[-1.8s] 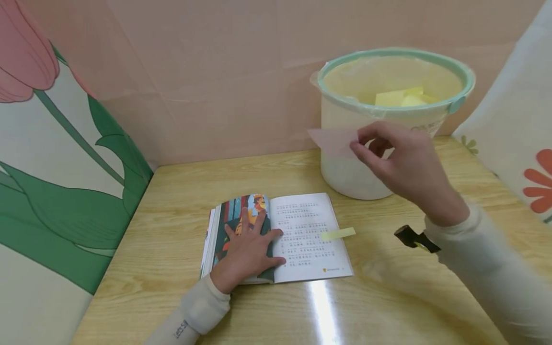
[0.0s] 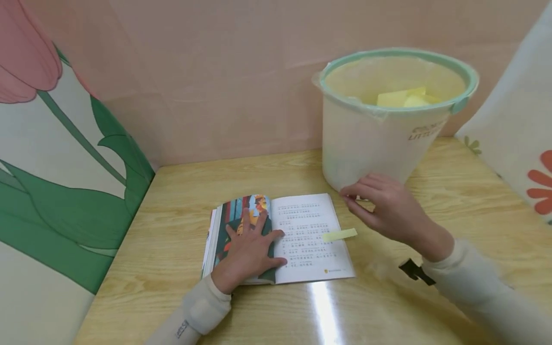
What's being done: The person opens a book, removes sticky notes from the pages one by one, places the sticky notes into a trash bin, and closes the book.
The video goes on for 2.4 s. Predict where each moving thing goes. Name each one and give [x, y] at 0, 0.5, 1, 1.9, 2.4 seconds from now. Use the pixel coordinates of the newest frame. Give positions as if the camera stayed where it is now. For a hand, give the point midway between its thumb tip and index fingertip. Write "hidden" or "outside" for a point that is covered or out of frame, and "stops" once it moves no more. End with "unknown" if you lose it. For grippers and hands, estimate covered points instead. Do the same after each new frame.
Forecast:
narrow yellow sticky note: [339, 235] [339, 235] [333, 237] [333, 229] [336, 212]

